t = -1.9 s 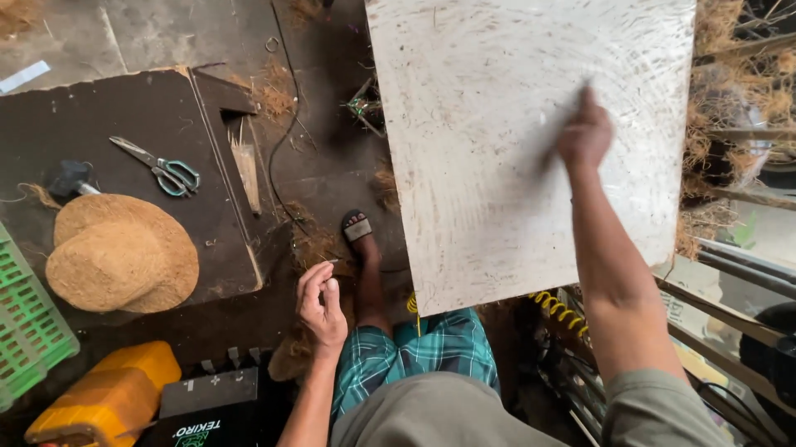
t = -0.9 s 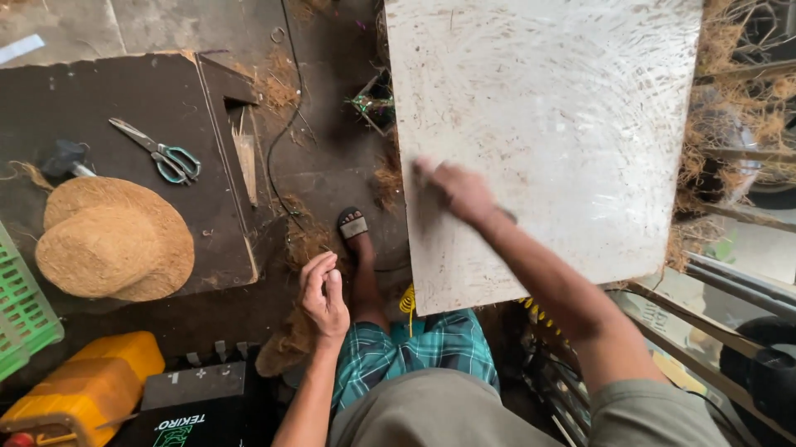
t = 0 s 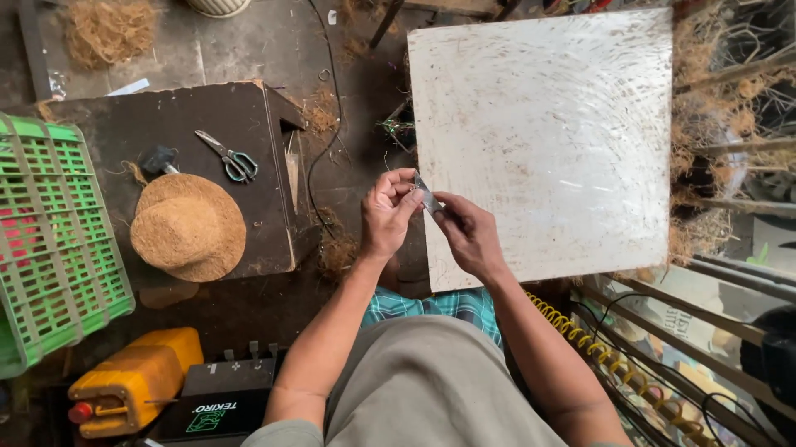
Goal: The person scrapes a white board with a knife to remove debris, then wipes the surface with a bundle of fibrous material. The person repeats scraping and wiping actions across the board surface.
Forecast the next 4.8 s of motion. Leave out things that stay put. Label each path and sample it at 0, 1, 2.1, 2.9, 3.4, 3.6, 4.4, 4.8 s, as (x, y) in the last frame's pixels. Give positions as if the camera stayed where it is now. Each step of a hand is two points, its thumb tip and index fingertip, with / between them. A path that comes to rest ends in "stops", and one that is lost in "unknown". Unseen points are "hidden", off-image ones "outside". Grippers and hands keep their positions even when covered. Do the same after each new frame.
black-handled knife: (438, 214) (578, 321) (657, 183) (480, 170) (653, 201) (639, 177) (464, 178) (558, 168)
small tuft of brown fiber: hidden hidden hidden hidden hidden hidden (411, 146) (536, 129)
left hand: (421, 190)/(412, 173) (376, 206)/(375, 216) (429, 211)/(426, 184) (431, 213)/(419, 195) (428, 211)/(420, 192) (428, 209)/(421, 191) (426, 212)/(420, 194) (439, 184)/(419, 164)
right hand: (435, 211)/(431, 194) (591, 304)/(599, 296) (663, 174)/(674, 160) (451, 164)/(436, 141) (661, 172)/(666, 157) (654, 133)/(653, 129) (446, 171)/(426, 153) (546, 164)/(547, 140)

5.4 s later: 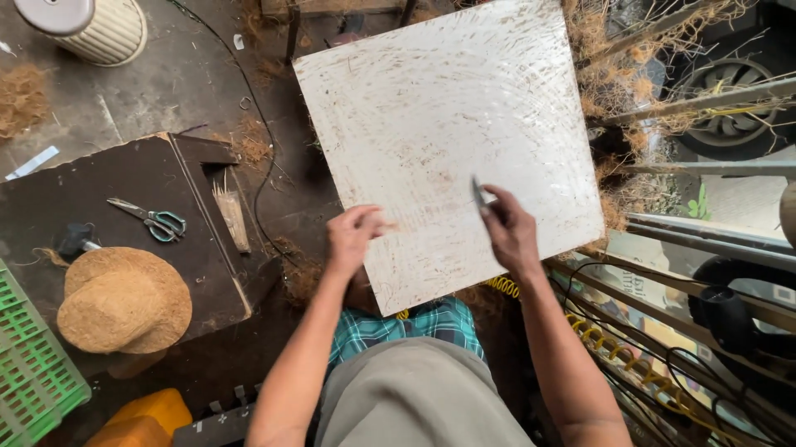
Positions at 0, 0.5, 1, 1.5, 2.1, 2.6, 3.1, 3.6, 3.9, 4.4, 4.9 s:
black-handled knife: (490, 217) (578, 176) (416, 134) (433, 202) (561, 143) (389, 174) (577, 164) (393, 132) (451, 147) (540, 124) (381, 128)
small tuft of brown fiber: (386, 225) (291, 301) hidden hidden hidden hidden hidden hidden hidden hidden hidden
left hand: (381, 216)/(383, 207) (276, 280)/(272, 273) (294, 321)/(281, 306) (297, 348)/(269, 335) (363, 208)/(341, 178) (363, 219)/(335, 191) (359, 218)/(339, 195) (358, 217)/(335, 195) (363, 224)/(340, 204) (359, 216)/(339, 200) (358, 215)/(338, 199)
right hand: (484, 211)/(482, 190) (580, 150)/(585, 141) (399, 131)/(389, 104) (421, 203)/(413, 174) (560, 120)/(568, 109) (358, 173)/(336, 157) (580, 136)/(589, 127) (376, 135)/(368, 104) (446, 135)/(436, 112) (535, 97)/(545, 79) (364, 130)/(351, 102)

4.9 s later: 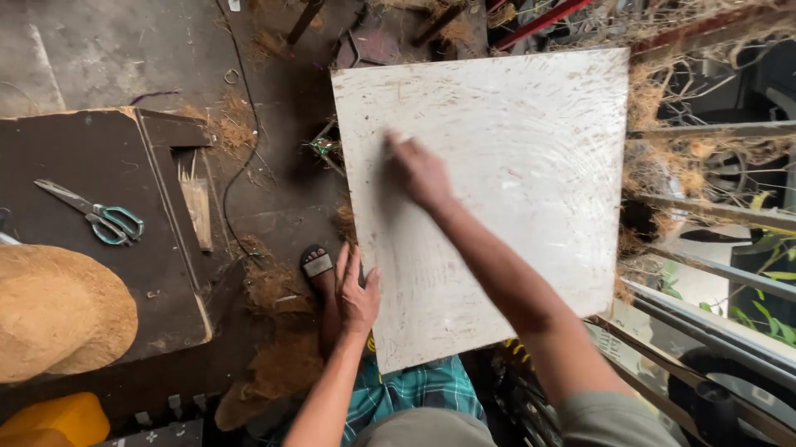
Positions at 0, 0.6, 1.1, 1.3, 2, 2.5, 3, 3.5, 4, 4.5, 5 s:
black-handled knife: (418, 171) (591, 241) (467, 141) (406, 187) (580, 194) (378, 212) (561, 171) (383, 206) (421, 271) (352, 326) (287, 344)
left hand: (377, 267)/(357, 246) (377, 270)/(356, 247) (380, 266)/(359, 245) (377, 269)/(358, 246) (379, 269)/(357, 247) (378, 269)/(358, 244) (377, 270)/(356, 247) (375, 265)/(355, 239) (355, 267)/(326, 241) (295, 290)/(294, 277) (264, 326)/(263, 327)
right hand: (397, 168)/(391, 136) (602, 217)/(616, 207) (450, 128)/(457, 94) (385, 181)/(369, 161) (585, 156)/(596, 153) (337, 218)/(311, 185) (557, 132)/(560, 117) (359, 202)/(336, 193) (400, 243)/(397, 221) (313, 319)/(303, 301) (251, 361)/(258, 359)

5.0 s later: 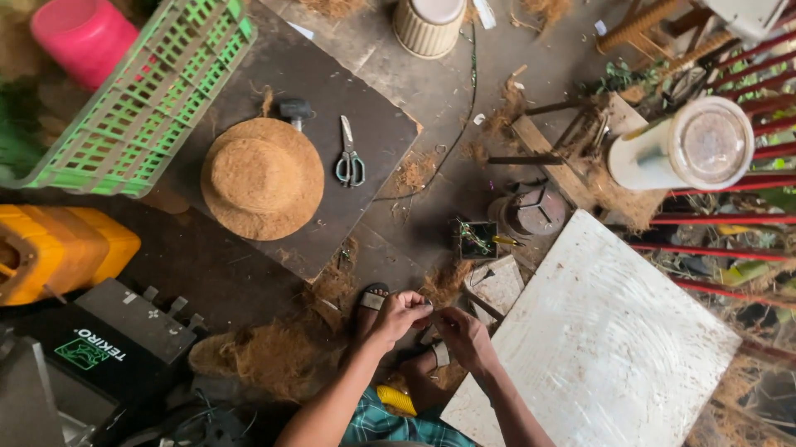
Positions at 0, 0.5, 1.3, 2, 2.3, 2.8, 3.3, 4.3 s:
black-handled knife: (450, 330) (443, 321) (500, 375) outside outside outside (654, 417) (655, 338)
left hand: (432, 307)/(428, 307) (400, 302)/(397, 311) (395, 312)/(390, 296) (476, 337)/(495, 320) (512, 336)/(536, 320) (559, 338)/(586, 319) (575, 312)/(609, 291) (568, 272)/(574, 256)
right hand: (436, 320)/(433, 323) (428, 305)/(426, 314) (494, 353)/(488, 357) outside/(567, 444) outside outside (670, 413)/(674, 411) (661, 338)/(688, 321)

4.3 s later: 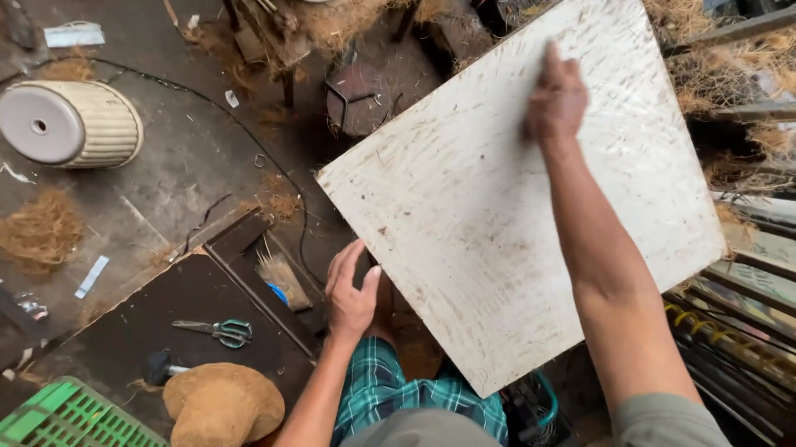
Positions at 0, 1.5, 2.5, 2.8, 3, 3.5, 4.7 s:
black-handled knife: (547, 99) (532, 193) (549, 340) (571, 381) (564, 390) (642, 351) (578, 386)
left hand: (374, 268)/(361, 243) (337, 311)/(328, 295) (399, 337)/(385, 303) (434, 309)/(447, 282) (451, 302)/(467, 268) (462, 319)/(472, 278) (478, 317)/(479, 264)
right hand: (553, 87)/(551, 40) (527, 147)/(527, 124) (564, 314)/(567, 307) (587, 365)/(589, 362) (579, 376)/(581, 372) (649, 332)/(651, 328) (550, 353)/(552, 346)

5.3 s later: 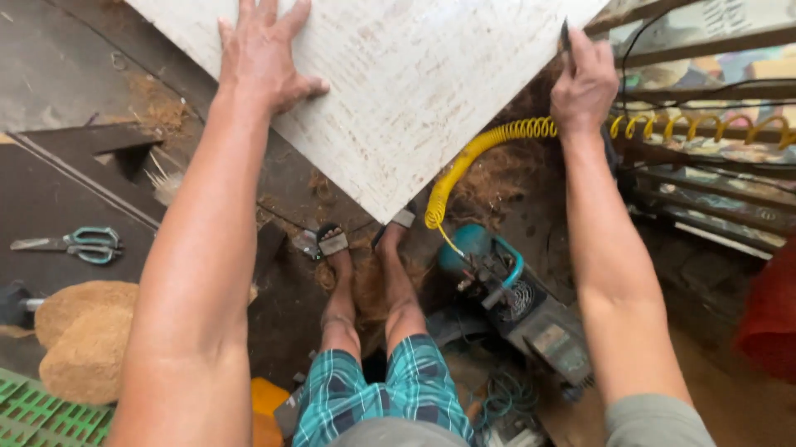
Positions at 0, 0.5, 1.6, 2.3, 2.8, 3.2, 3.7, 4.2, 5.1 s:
black-handled knife: (585, 93) (433, 258) (462, 183) (433, 179) (592, 0) (439, 92) (576, 70) (462, 102) (470, 247)
left hand: (329, 85)/outside (333, 92)/(305, 4) (325, 86)/outside (323, 91)/(302, 1) (302, 81)/outside (269, 64)/outside (282, 59)/outside (271, 71)/outside (283, 69)/outside
right hand: (575, 54)/(573, 25) (386, 247)/(372, 237) (443, 160)/(418, 148) (386, 145)/(373, 132) outside (387, 23)/(398, 68) (586, 24)/outside (410, 69)/(424, 66) (482, 218)/(472, 218)

